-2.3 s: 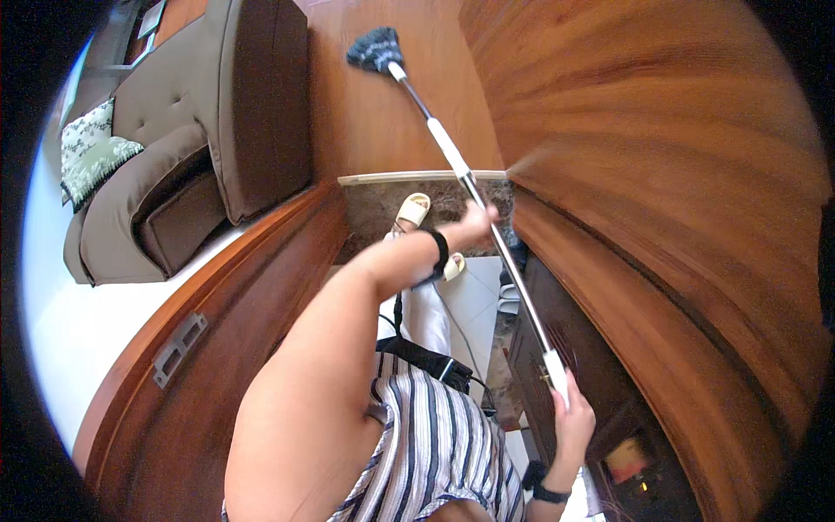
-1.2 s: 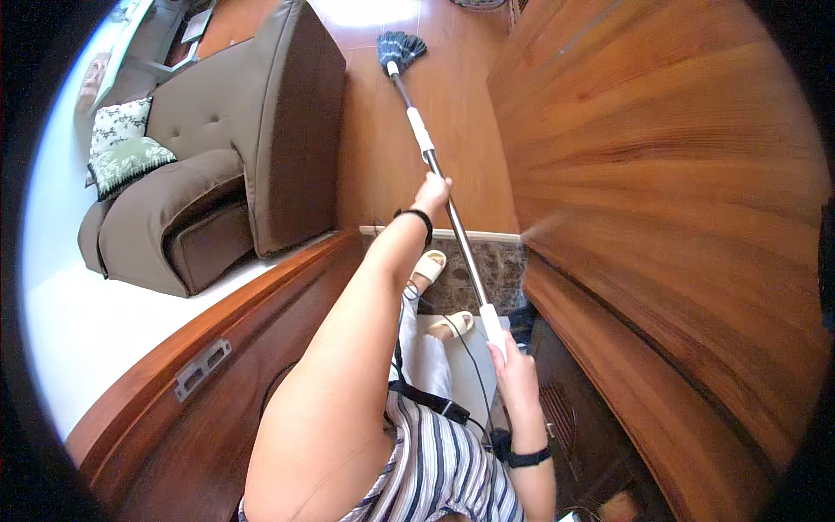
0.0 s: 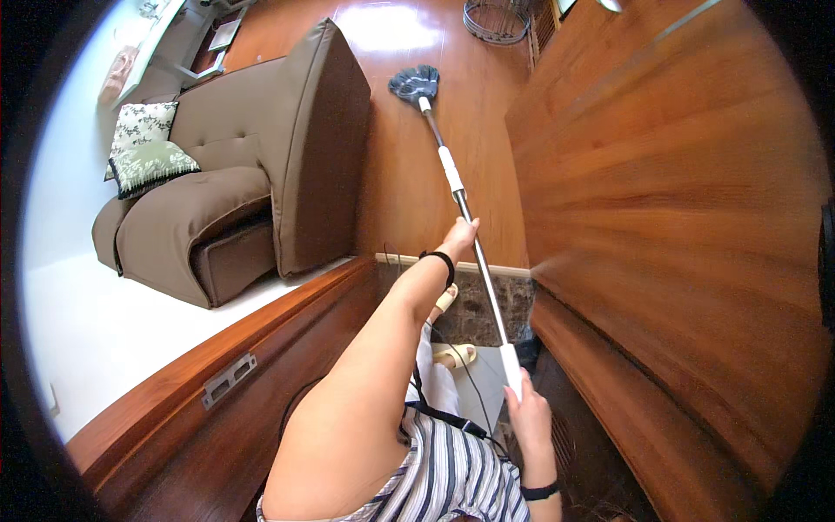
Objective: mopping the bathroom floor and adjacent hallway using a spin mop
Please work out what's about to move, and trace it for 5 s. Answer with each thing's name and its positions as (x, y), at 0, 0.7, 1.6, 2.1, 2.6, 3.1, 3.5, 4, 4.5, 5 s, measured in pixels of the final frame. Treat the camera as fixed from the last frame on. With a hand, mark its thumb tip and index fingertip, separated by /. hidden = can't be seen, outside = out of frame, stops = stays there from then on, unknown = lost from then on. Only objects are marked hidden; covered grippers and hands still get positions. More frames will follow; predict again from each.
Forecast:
spin mop with steel and white handle: (451, 172) (513, 292) (506, 271) (524, 294) (508, 200) (522, 310) (534, 394) (560, 393) (562, 440) (561, 492)
left hand: (478, 219)/(469, 227) (545, 362)/(543, 367) (544, 331)/(535, 338) (554, 362)/(547, 372) (499, 228)/(493, 238) (521, 343)/(512, 347) (529, 419)/(513, 419) (535, 343)/(528, 350) (534, 381)/(532, 382) (550, 428)/(550, 427)
right hand: (509, 389)/(523, 373) (566, 497)/(571, 493) (587, 465)/(594, 458) (576, 492)/(575, 490) (522, 361)/(526, 356) (536, 455)/(542, 449) (528, 508)/(541, 504) (543, 508)/(559, 500) outside outside

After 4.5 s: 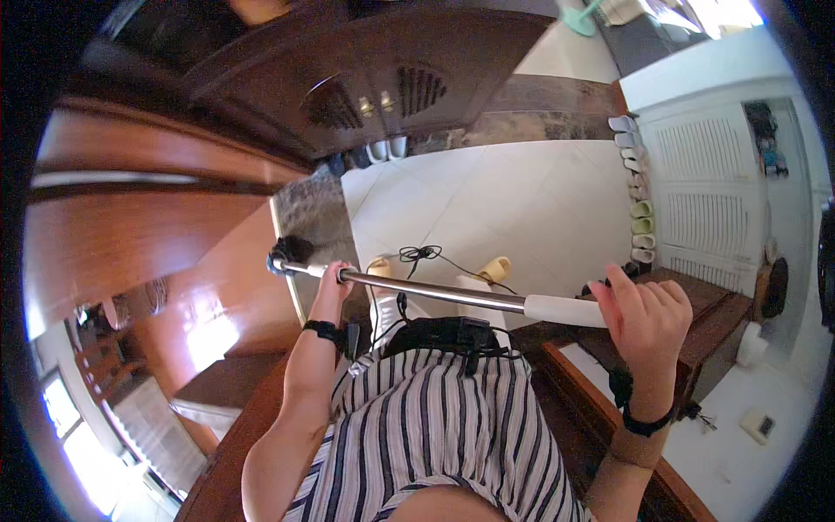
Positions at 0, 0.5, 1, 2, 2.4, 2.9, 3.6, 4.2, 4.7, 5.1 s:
spin mop with steel and white handle: (326, 271) (427, 248) (480, 189) (514, 75) (507, 15) outside outside hidden hidden hidden
left hand: (341, 258)/(341, 264) (381, 227)/(378, 232) (396, 217)/(395, 218) (480, 164)/(474, 168) (472, 111)/(468, 113) (408, 41)/(410, 40) outside outside outside outside
right hand: (602, 287)/(618, 272) (740, 155)/(740, 162) (690, 40)/(691, 51) outside outside unknown

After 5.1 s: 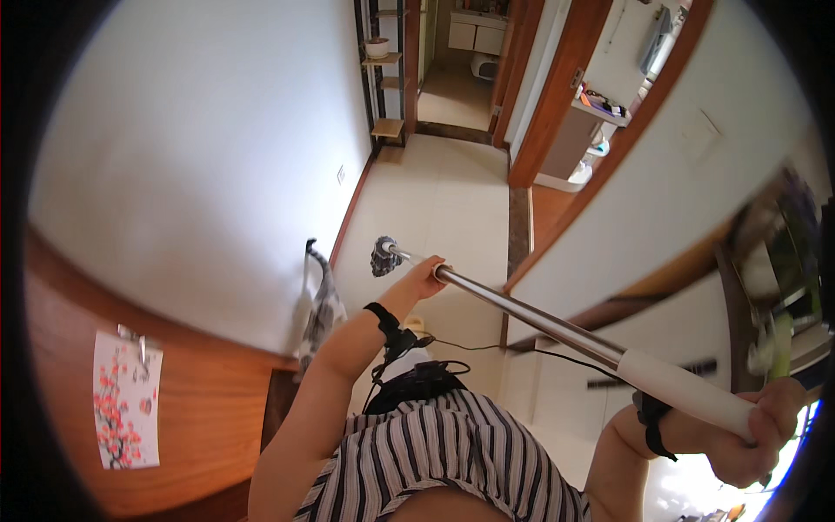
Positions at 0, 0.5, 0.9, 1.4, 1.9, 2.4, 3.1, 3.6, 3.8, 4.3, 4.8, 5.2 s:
spin mop with steel and white handle: (441, 271) (458, 183) (472, 124) (470, 94) (365, 89) (250, 81) (158, 95) (141, 88) (150, 88) (149, 88) (160, 88) (167, 80)
chrome shower faucet lever: hidden hidden hidden hidden hidden (123, 175) (123, 175) (123, 175) (123, 175) (129, 164) (137, 154) (137, 154)
left hand: (440, 257)/(442, 263) (454, 212)/(448, 216) (461, 166)/(460, 171) (462, 139)/(461, 142) (368, 132)/(370, 139) (266, 128)/(273, 134) (175, 128)/(177, 131) (130, 116)/(129, 119) (128, 121)/(129, 123) (126, 123)/(128, 123) (130, 111)/(126, 111) (135, 104)/(132, 109)
right hand: (763, 408)/(761, 409) (750, 280)/(740, 260) (714, 140)/(694, 135) (642, 62)/(640, 73) (483, 13)/(476, 19) outside (177, 27)/(179, 27) (163, 56)/(163, 54) (173, 53)/(173, 51) (173, 54)/(173, 52) (185, 53)/(184, 51) (193, 43)/(193, 42)

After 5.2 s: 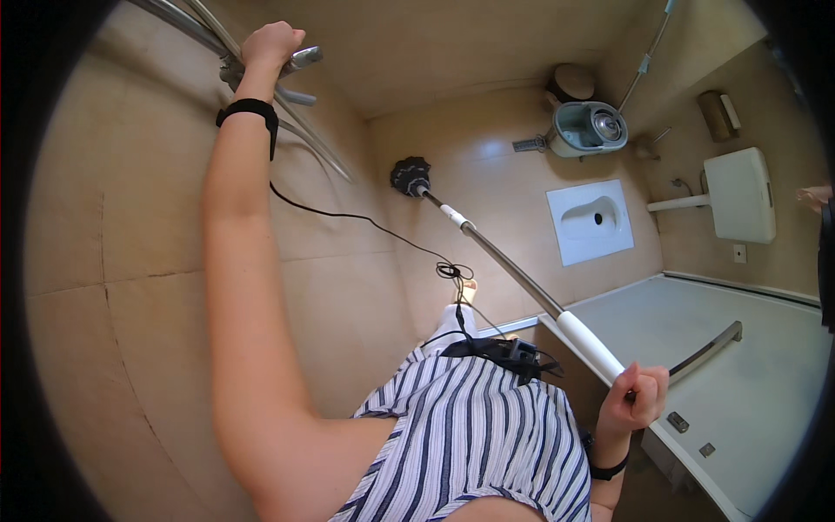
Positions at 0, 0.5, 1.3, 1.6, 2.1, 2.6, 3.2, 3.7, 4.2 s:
spin mop with steel and white handle: (457, 218) (457, 169) (501, 149) (474, 153) (521, 181) (594, 148) (494, 279) (547, 376) (520, 438)
left hand: (293, 31)/(282, 41) outside/(296, 6) (342, 11)/(326, 17) (314, 19)/(299, 24) (298, 3)/outside outside (527, 311)/(519, 317) (583, 431)/(577, 413) (546, 502)/(550, 490)
right hand: (635, 363)/(631, 385) (652, 265)/(656, 293) (656, 224)/(662, 240) (642, 228)/(648, 245) (721, 285)/(725, 309) (773, 239)/(780, 259) (587, 422)/(597, 411) (620, 490)/(612, 486) (567, 512)/(558, 512)

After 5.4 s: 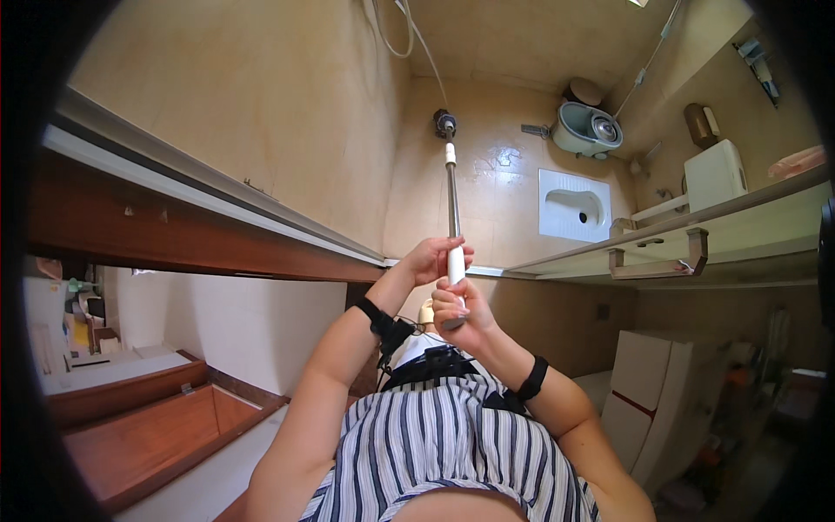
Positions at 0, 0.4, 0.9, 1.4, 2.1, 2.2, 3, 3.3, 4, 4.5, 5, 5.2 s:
spin mop with steel and white handle: (451, 159) (451, 166) (457, 172) (431, 160) (418, 151) stops
purple detergent bottle: hidden hidden hidden hidden hidden hidden (722, 481) (721, 481) (732, 470) (671, 430) (525, 340) (468, 282)
white bottle cap: hidden hidden hidden hidden hidden hidden (732, 487) (732, 487) (746, 474) (685, 423) (519, 370) (430, 281)
left hand: (456, 236)/(465, 243) (467, 254)/(473, 261) (458, 273)/(468, 253) (388, 213)/(394, 206) (384, 200)/(384, 206) (390, 202)/(389, 209) (702, 374)/(701, 366) (726, 393)/(724, 385) (719, 398)/(718, 392) (675, 423)/(687, 404) (476, 322)/(461, 318) (412, 257)/(401, 259)
right hand: (453, 287)/(455, 287) (450, 295)/(459, 301) (452, 291)/(455, 301) (372, 242)/(357, 261) (616, 341)/(603, 344) (623, 343)/(610, 346) (714, 467)/(711, 466) (716, 479)/(713, 479) (727, 478)/(724, 481) (663, 436)/(670, 423) (523, 333)/(531, 311) (481, 288)/(487, 266)

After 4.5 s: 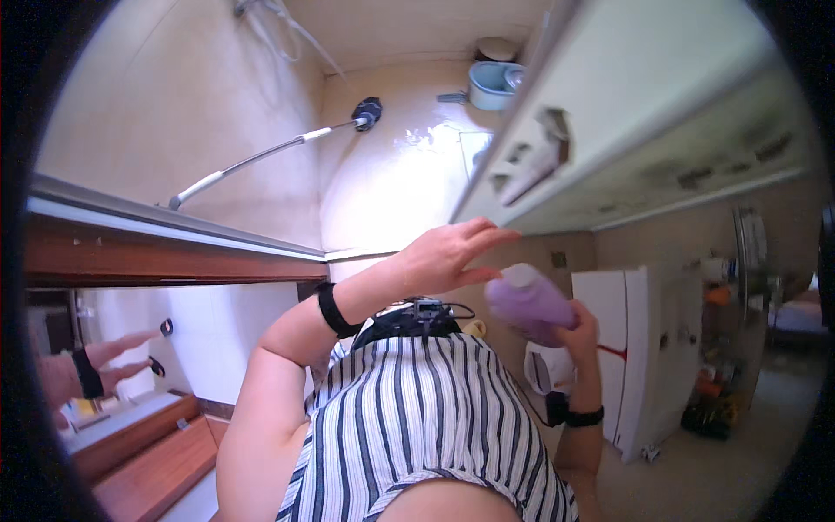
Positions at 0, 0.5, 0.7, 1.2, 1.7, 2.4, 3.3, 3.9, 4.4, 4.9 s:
purple detergent bottle: (532, 305) (239, 178) (224, 162) (208, 141) (185, 181) (231, 167) (287, 59) (288, 52) (277, 82) (226, 190)
white bottle cap: (519, 277) (183, 165) (183, 154) (165, 135) (142, 185) (130, 215) (141, 146) (146, 139) (144, 146) (131, 235)
left hand: (492, 272)/(503, 243) (247, 194)/(239, 194) (224, 171)/(224, 177) (213, 170)/(211, 163) (200, 200)/(200, 189) (178, 217)/(175, 219) (178, 176)/(172, 176) (180, 172)/(175, 171) (181, 179)/(174, 173) (186, 236)/(179, 226)
right hand: (550, 330)/(558, 311) (292, 202)/(300, 185) (268, 180)/(273, 165) (248, 162)/(257, 147) (231, 190)/(237, 175) (252, 155)/(257, 142) (285, 53)/(295, 47) (286, 43)/(297, 37) (292, 73)/(300, 76) (252, 180)/(259, 173)

